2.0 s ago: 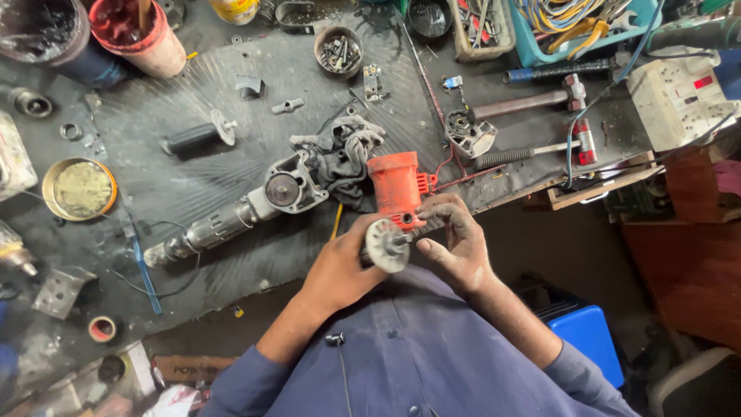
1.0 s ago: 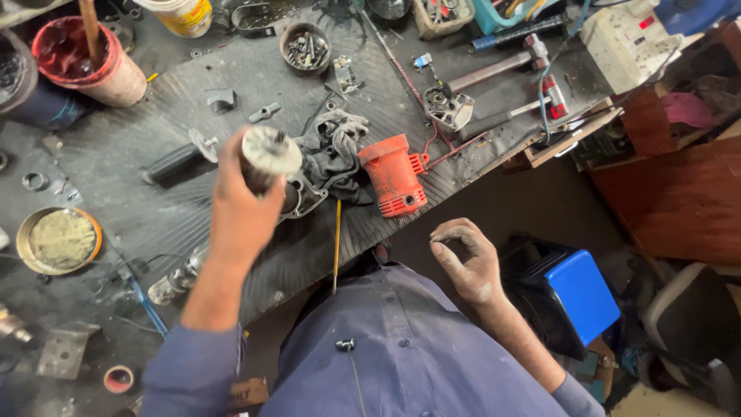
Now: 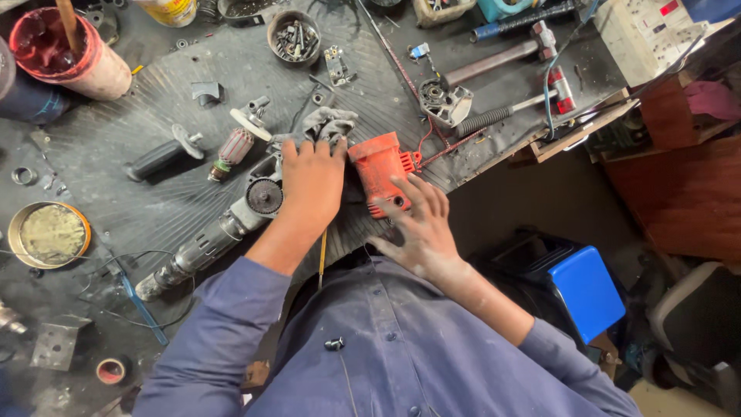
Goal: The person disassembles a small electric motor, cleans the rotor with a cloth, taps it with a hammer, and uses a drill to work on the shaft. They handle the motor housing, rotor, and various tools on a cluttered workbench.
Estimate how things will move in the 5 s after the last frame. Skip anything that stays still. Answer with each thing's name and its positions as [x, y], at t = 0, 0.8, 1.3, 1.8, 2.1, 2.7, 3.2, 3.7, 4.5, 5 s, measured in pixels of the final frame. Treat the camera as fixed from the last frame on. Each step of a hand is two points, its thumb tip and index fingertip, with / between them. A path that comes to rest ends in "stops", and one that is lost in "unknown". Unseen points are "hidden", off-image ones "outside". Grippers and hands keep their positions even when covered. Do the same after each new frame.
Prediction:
gray cloth rag: [329, 130] [414, 211] [427, 215] outside [415, 243] [505, 145] [451, 155] [571, 216] [517, 123] [473, 150]
left hand: [335, 166]/[339, 140] [458, 278]/[482, 255] [417, 221]/[449, 198] outside [390, 168]/[401, 173] [509, 224]/[519, 168] [456, 155]/[449, 137] [547, 218]/[569, 204] [520, 185]/[511, 135] [504, 135]/[500, 87]
right hand: [378, 236]/[381, 201] [369, 221]/[353, 192] [435, 246]/[420, 220] [412, 230]/[417, 191] [423, 270]/[430, 225] [530, 166]/[480, 133] [474, 208]/[451, 175] [453, 114]/[447, 85] [542, 83]/[516, 92] [478, 145]/[471, 138]

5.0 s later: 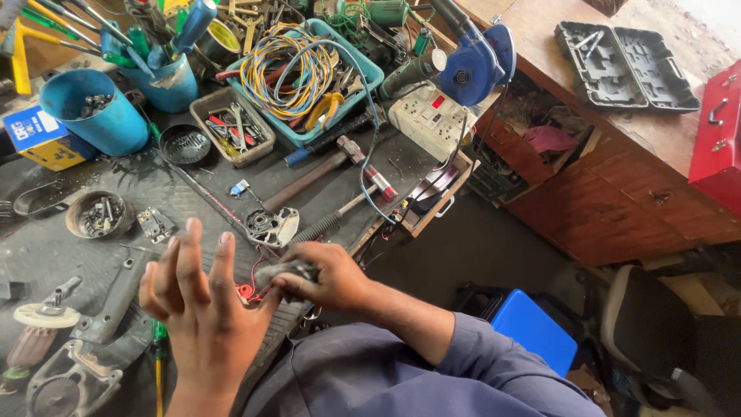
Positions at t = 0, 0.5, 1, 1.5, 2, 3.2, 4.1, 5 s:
gray cloth rag: [284, 276] [290, 292] [235, 319] [258, 276] [232, 284] [255, 276] outside outside
left hand: [270, 269]/[223, 240] [308, 298]/[282, 271] [245, 309]/[233, 303] [289, 308]/[277, 262] [229, 307]/[225, 273] [179, 373]/[167, 305] outside outside
right hand: [282, 272]/[282, 264] [332, 251]/[270, 304] [360, 259]/[263, 311] [334, 218]/[248, 250] [269, 289]/[251, 241] [259, 235]/[209, 245] [161, 352]/[155, 354] outside

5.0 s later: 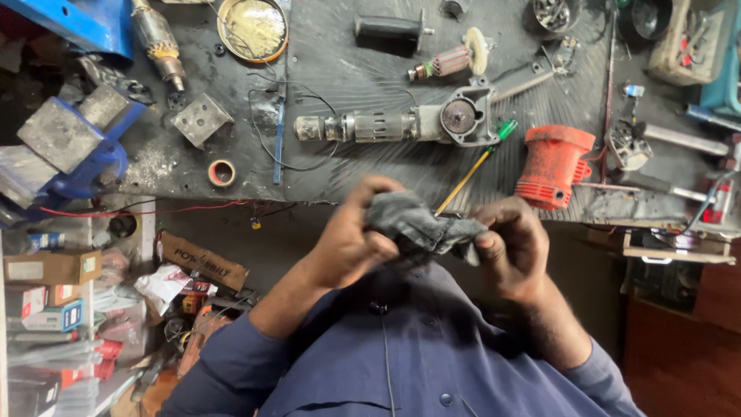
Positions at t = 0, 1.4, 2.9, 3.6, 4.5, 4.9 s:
gray cloth rag: [419, 226] [432, 259] [519, 221] [547, 164] [536, 158] [537, 170]
silver metal gearbox cover: [629, 146] [629, 146] [629, 146] [629, 146] [669, 167] [659, 206]
left hand: [404, 252]/[408, 210] [459, 289]/[469, 237] [562, 234]/[567, 229] [575, 177]/[570, 146] [560, 133]/[536, 133] [567, 149]/[548, 147]
right hand: [485, 230]/[486, 219] [504, 229]/[428, 205] [563, 221]/[525, 203] [588, 205]/[584, 195] [685, 184]/outside outside/[680, 161]

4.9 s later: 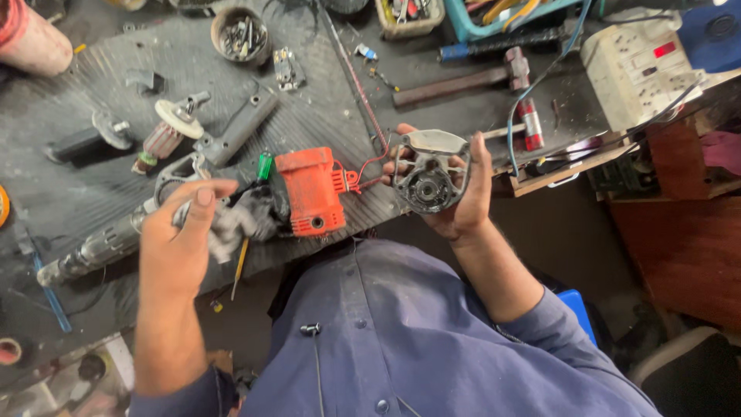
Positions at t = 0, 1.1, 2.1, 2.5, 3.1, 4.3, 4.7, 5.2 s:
gray cloth rag: [249, 218] [268, 209] stops
silver metal gearbox cover: [432, 171] [413, 175] [437, 163] [444, 173] [452, 185] [438, 212] [428, 195] [386, 188]
left hand: [225, 201]/[221, 202] [380, 217]/[388, 184] [416, 214]/[434, 193] [419, 212]/[424, 207] [407, 230]/[429, 214] [360, 207]/[354, 214] [267, 142]/[251, 123] [181, 75]/[164, 60]
right hand: [484, 134]/[404, 128] [454, 131]/[390, 132] [488, 131]/[423, 125] [505, 147]/[439, 124] [506, 208]/[472, 137] [473, 263]/[459, 167] [452, 231]/[440, 150] [399, 219]/[386, 144]

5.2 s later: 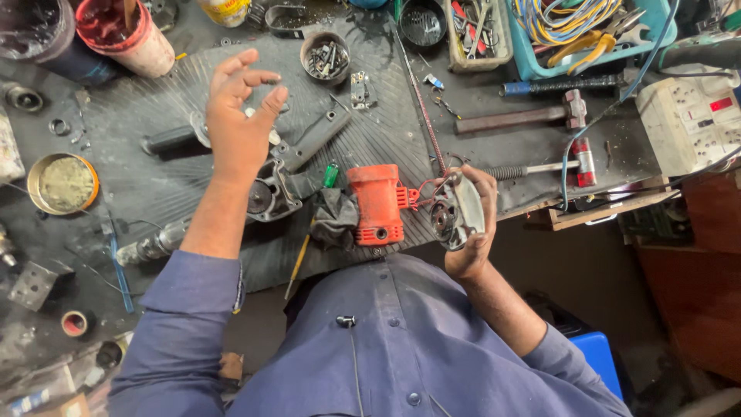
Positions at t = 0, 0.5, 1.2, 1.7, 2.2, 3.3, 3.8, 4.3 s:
gray cloth rag: [335, 218] [335, 218] [335, 218] [335, 218] [335, 218] [309, 234] [326, 234] [431, 244]
silver metal gearbox cover: [456, 210] [397, 231] [374, 273] [378, 284] [393, 279] [476, 175] [475, 102] [474, 108]
left hand: [289, 91]/[276, 77] [124, 48]/[95, 28] outside [27, 78]/outside [57, 103]/[2, 55] [316, 244]/[305, 230] [332, 233]/[334, 225] [458, 246]/[462, 236]
right hand: [481, 240]/[463, 169] [401, 257]/[396, 191] [360, 309]/[375, 234] [359, 326]/[383, 245] [390, 307]/[406, 242] [438, 178]/[484, 139] [442, 98]/[507, 33] [468, 252]/[445, 239]

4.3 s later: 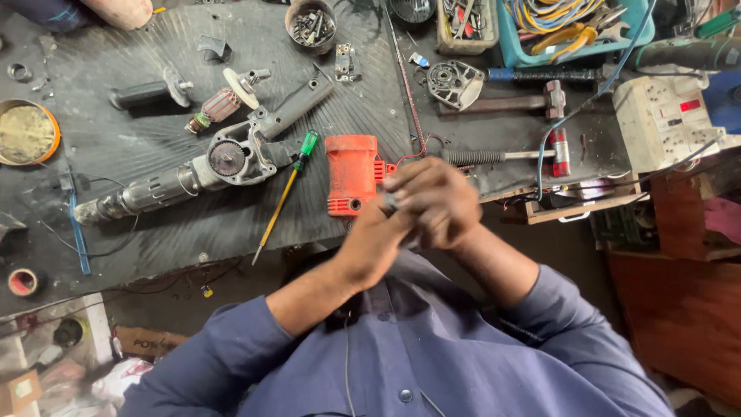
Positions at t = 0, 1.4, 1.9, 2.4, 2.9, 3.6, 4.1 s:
gray cloth rag: [399, 211] [425, 188] [434, 245] [459, 201] [468, 201] [284, 189] [350, 162]
left hand: [427, 217]/[433, 208] [446, 226]/[433, 174] [423, 260]/[423, 232] [444, 204]/[455, 191] [442, 221]/[449, 207] [270, 204]/[267, 187] [348, 194]/[351, 172]
right hand: [433, 214]/[413, 202] [500, 178]/[417, 174] [484, 305]/[428, 243] [423, 205]/[444, 180] [508, 158]/[464, 201] [444, 165]/[446, 154] [384, 201]/[382, 166]

